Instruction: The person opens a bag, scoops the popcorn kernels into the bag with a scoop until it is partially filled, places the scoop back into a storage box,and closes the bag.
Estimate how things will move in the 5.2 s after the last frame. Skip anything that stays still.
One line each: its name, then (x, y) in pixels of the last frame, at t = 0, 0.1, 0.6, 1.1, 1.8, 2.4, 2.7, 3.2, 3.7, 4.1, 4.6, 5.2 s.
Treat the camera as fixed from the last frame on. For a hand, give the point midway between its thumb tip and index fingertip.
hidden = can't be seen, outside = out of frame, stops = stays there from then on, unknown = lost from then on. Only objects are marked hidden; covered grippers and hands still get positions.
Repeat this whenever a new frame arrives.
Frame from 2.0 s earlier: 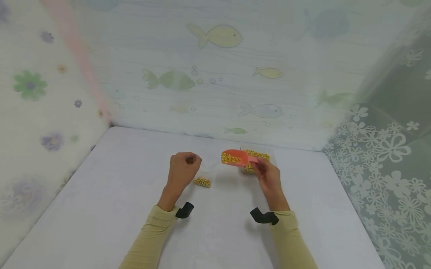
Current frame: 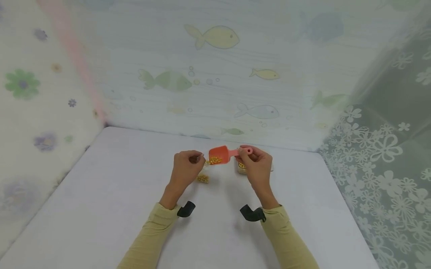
pink plastic scoop: (223, 155) (223, 155) (224, 156) (247, 150) (274, 158) (273, 161) (272, 162) (270, 163) (268, 164) (269, 162) (266, 162) (263, 161)
right hand: (238, 148) (237, 148) (238, 150) (264, 148) (285, 155) (282, 157) (281, 156) (280, 157) (281, 161) (283, 159) (280, 161) (279, 161)

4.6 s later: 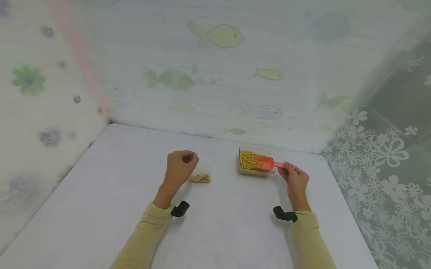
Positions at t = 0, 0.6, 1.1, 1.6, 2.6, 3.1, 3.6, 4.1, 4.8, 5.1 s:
pink plastic scoop: (268, 163) (265, 162) (264, 160) (255, 160) (229, 157) (224, 156) (219, 157) (231, 155) (272, 160) (269, 164)
right hand: (282, 162) (281, 162) (279, 162) (270, 161) (248, 154) (243, 151) (228, 150) (244, 151) (281, 158) (279, 161)

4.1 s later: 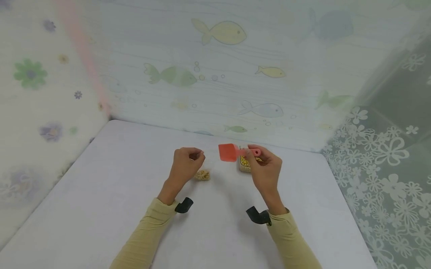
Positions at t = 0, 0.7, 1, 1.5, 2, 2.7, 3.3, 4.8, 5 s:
pink plastic scoop: (232, 152) (272, 157) (270, 162) (266, 162) (267, 162) (268, 160) (267, 158) (239, 158) (236, 158)
right hand: (246, 148) (282, 156) (280, 159) (277, 160) (281, 162) (282, 162) (282, 160) (256, 157) (253, 157)

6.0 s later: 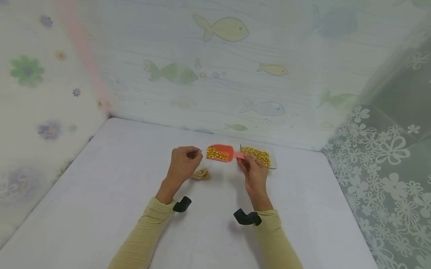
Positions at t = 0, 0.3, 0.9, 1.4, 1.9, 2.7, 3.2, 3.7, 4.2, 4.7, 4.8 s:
pink plastic scoop: (224, 153) (223, 153) (221, 151) (219, 150) (221, 152) (263, 158) (279, 163) (276, 161) (271, 160) stops
right hand: (243, 152) (242, 150) (236, 146) (231, 145) (232, 147) (281, 157) (291, 161) (282, 158) (281, 155) (283, 161) (283, 162)

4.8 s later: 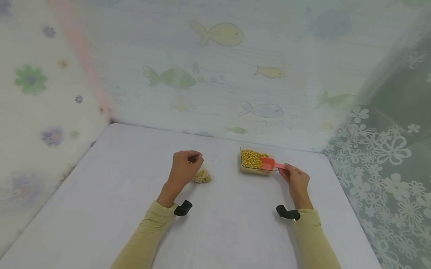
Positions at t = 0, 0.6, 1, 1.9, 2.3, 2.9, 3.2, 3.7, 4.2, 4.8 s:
pink plastic scoop: (271, 164) (270, 164) (269, 163) (271, 160) (268, 159) (256, 157) (244, 158) (228, 155) (222, 155) (220, 156)
right hand: (283, 164) (284, 165) (284, 165) (287, 159) (283, 159) (271, 157) (261, 157) (247, 152) (241, 151) (235, 150)

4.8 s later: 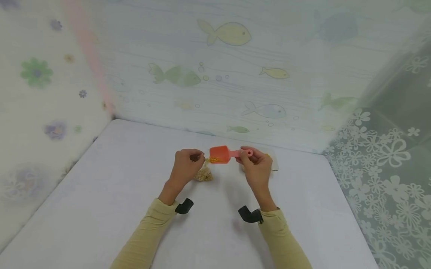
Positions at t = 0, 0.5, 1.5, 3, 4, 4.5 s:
pink plastic scoop: (224, 155) (226, 154) (272, 162) (272, 163) (269, 162) (269, 163)
right hand: (238, 149) (241, 150) (288, 162) (284, 161) (281, 162) (283, 165)

